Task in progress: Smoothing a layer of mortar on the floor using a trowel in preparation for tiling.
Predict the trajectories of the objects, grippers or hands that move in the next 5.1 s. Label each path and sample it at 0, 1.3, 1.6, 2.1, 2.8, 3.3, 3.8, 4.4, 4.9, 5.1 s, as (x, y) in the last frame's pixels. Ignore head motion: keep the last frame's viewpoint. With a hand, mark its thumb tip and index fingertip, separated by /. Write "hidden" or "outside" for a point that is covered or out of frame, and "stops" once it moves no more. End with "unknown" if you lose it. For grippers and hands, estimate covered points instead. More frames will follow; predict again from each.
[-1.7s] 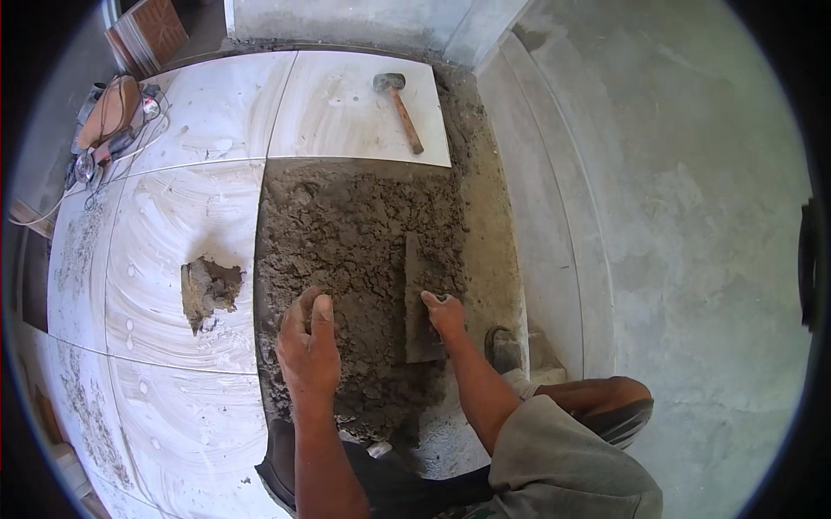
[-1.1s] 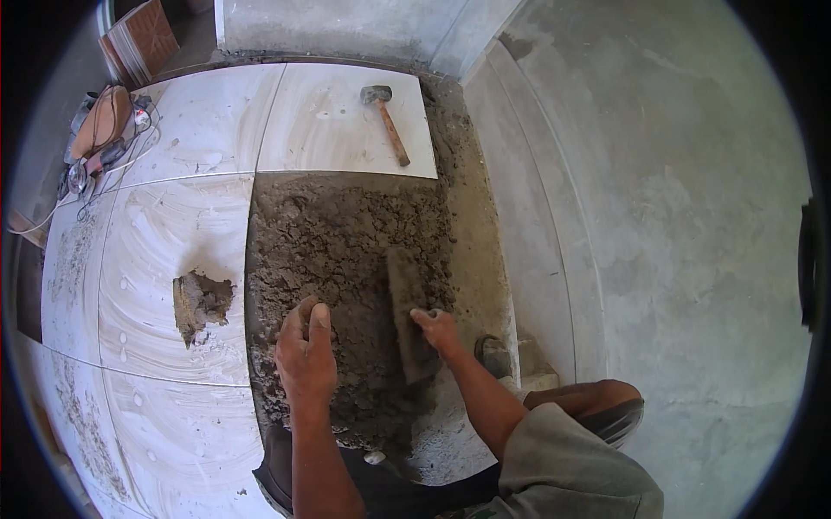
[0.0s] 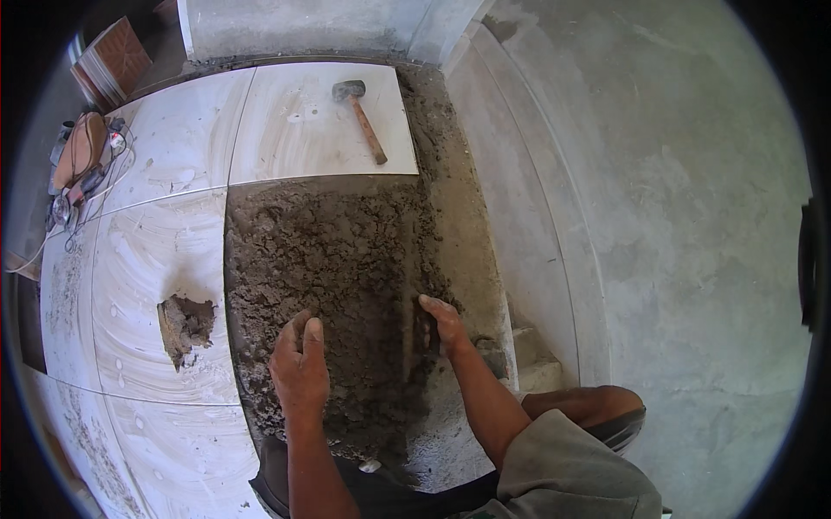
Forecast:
rectangular steel trowel: (414, 306) (476, 285) (483, 272) (475, 305) (439, 298) (406, 306) (478, 280) (493, 268) (382, 451) (397, 470)
left hand: (314, 322)/(303, 318) (338, 325)/(323, 322) (343, 322)/(327, 318) (348, 322)/(333, 319) (337, 330)/(318, 326) (345, 326)/(328, 321) (334, 328)/(317, 321) (313, 337)/(296, 330) (221, 392)/(217, 387) (224, 392)/(220, 384)
right hand: (423, 296)/(420, 303) (459, 304)/(472, 304) (482, 287)/(492, 289) (482, 309)/(476, 312) (443, 309)/(445, 310) (405, 307)/(422, 313) (475, 285)/(486, 294) (478, 284)/(497, 275) (400, 452)/(403, 440) (405, 468)/(414, 458)

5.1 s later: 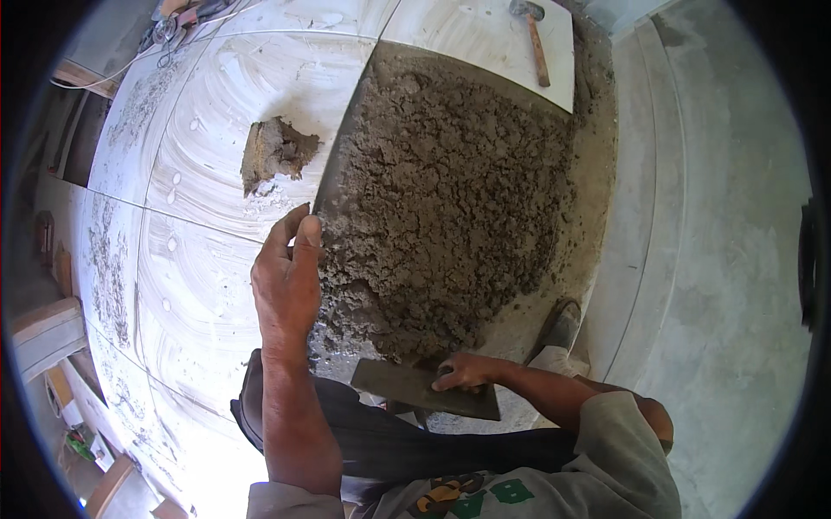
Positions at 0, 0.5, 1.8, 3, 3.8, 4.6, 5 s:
rectangular steel trowel: (426, 388) (426, 348) (468, 357) (424, 375) (398, 339) (372, 281) (359, 207)
left hand: (308, 218)/(301, 213) (321, 205)/(315, 201) (342, 224)/(323, 223) (328, 218)/(316, 217) (338, 219)/(326, 214) (265, 210)/(263, 202) (286, 224)/(283, 213)
right hand: (437, 389)/(446, 383) (437, 357)/(452, 340) (485, 370)/(490, 353) (433, 376)/(449, 370) (389, 333)/(410, 324) (382, 299)/(405, 291) (374, 202)/(364, 220)

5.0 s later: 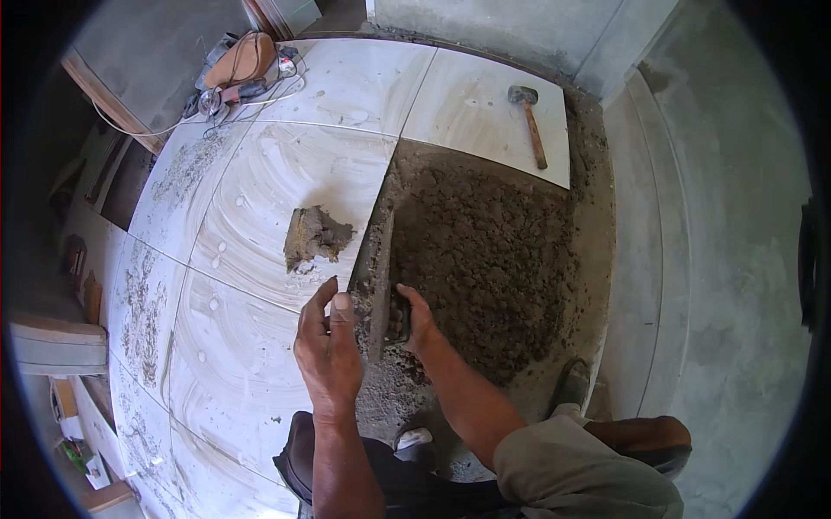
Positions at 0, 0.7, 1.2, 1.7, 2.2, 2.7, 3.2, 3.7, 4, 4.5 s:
rectangular steel trowel: (386, 288) (417, 291) (430, 270) (457, 309) (439, 385) (455, 317) (459, 267) (419, 235) (457, 234) (503, 229)
left hand: (335, 295)/(328, 288) (323, 285)/(320, 282) (327, 283)/(324, 280) (322, 278)/(318, 274) (353, 266)/(347, 268) (362, 265)/(355, 268) (376, 272)/(369, 272) (418, 274)/(403, 266) (424, 269)/(409, 261) (436, 265)/(418, 259)
right hand: (399, 285)/(390, 299) (418, 299)/(440, 299) (431, 289)/(449, 280) (475, 328)/(495, 316) (452, 399)/(467, 383) (467, 315)/(486, 308) (461, 259)/(481, 256) (422, 227)/(441, 246) (458, 236)/(478, 241) (504, 226)/(522, 232)

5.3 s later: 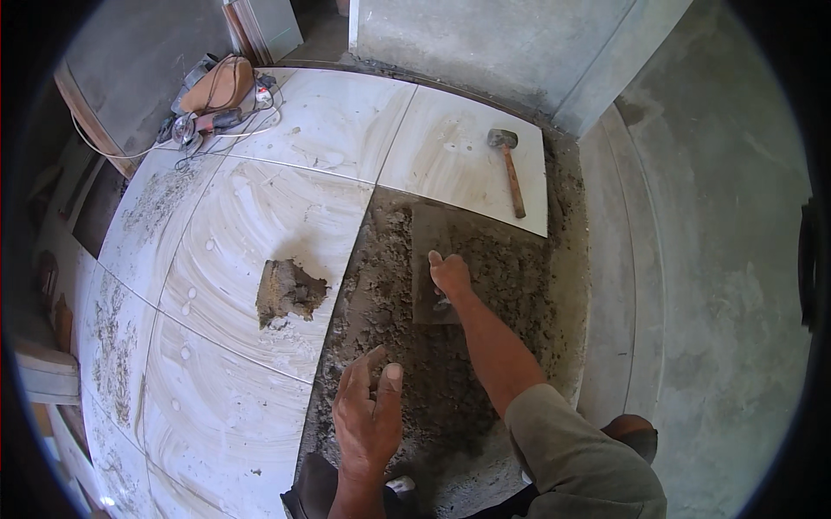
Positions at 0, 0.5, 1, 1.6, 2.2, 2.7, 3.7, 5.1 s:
rectangular steel trowel: (436, 265) (419, 273) (430, 246) (388, 336) (387, 382) (405, 318) (427, 259) (432, 401)
left hand: (393, 367)/(375, 353) (425, 358)/(406, 344) (443, 394)/(421, 376) (381, 412)/(343, 397) (380, 462)/(331, 448) (403, 500)/(351, 484) outside outside
right hand: (430, 252)/(439, 280) (420, 269)/(439, 275) (433, 249)/(449, 238) (393, 336)/(406, 323) (390, 396)/(405, 386) (403, 335)/(418, 321) (418, 252)/(431, 244) (436, 417)/(443, 399)

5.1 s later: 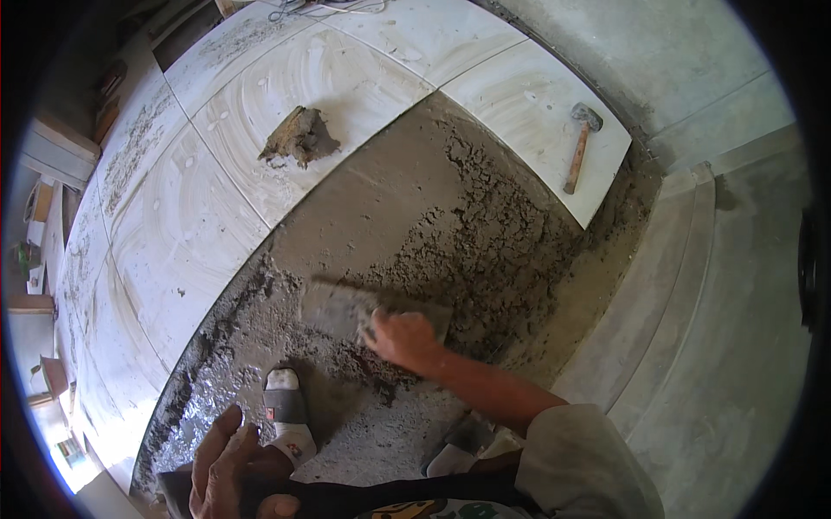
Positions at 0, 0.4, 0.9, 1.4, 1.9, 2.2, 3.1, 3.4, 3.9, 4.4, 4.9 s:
rectangular steel trowel: (373, 315) (424, 250) (403, 351) (472, 224) (497, 218) (526, 248) (563, 250) (568, 287) (583, 312) (578, 283) (595, 254)
left hand: (288, 492)/(242, 432) (291, 493)/(230, 404) (328, 475)/(275, 402) (359, 414)/(311, 352) (325, 456)/(275, 388) (271, 473)/(230, 409) (338, 452)/(288, 395) (356, 461)/(303, 396) (351, 422)/(319, 370) (363, 369)/(343, 333) (347, 343)/(325, 315)
right hand: (366, 334)/(386, 322) (434, 260)/(456, 258) (406, 369)/(421, 353) (462, 233)/(481, 233) (501, 223)/(513, 235) (531, 252)/(544, 263) (571, 253)/(583, 257) (577, 290)/(586, 293) (586, 312)/(577, 323) (595, 266)/(581, 275) (609, 235)/(597, 248)

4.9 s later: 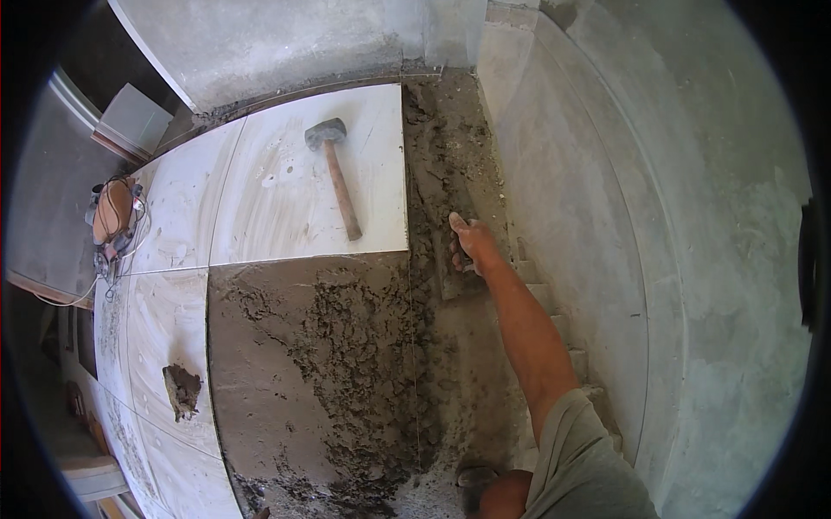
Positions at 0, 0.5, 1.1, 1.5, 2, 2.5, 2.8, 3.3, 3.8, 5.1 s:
rectangular steel trowel: (457, 243) (447, 209) (480, 252) (458, 340) (348, 449) (284, 430) (274, 360) (263, 271) (265, 266) (260, 281)
left hand: outside/(265, 511) outside outside outside outside outside outside outside outside outside
right hand: (451, 211)/(455, 233) (441, 182)/(447, 200) (483, 235)/(490, 253) (468, 335)/(481, 340) (350, 446)/(371, 439) (286, 429)/(305, 424) (273, 359)/(295, 354) (271, 299)/(275, 279) (279, 298)/(274, 276) (248, 284)/(261, 269)

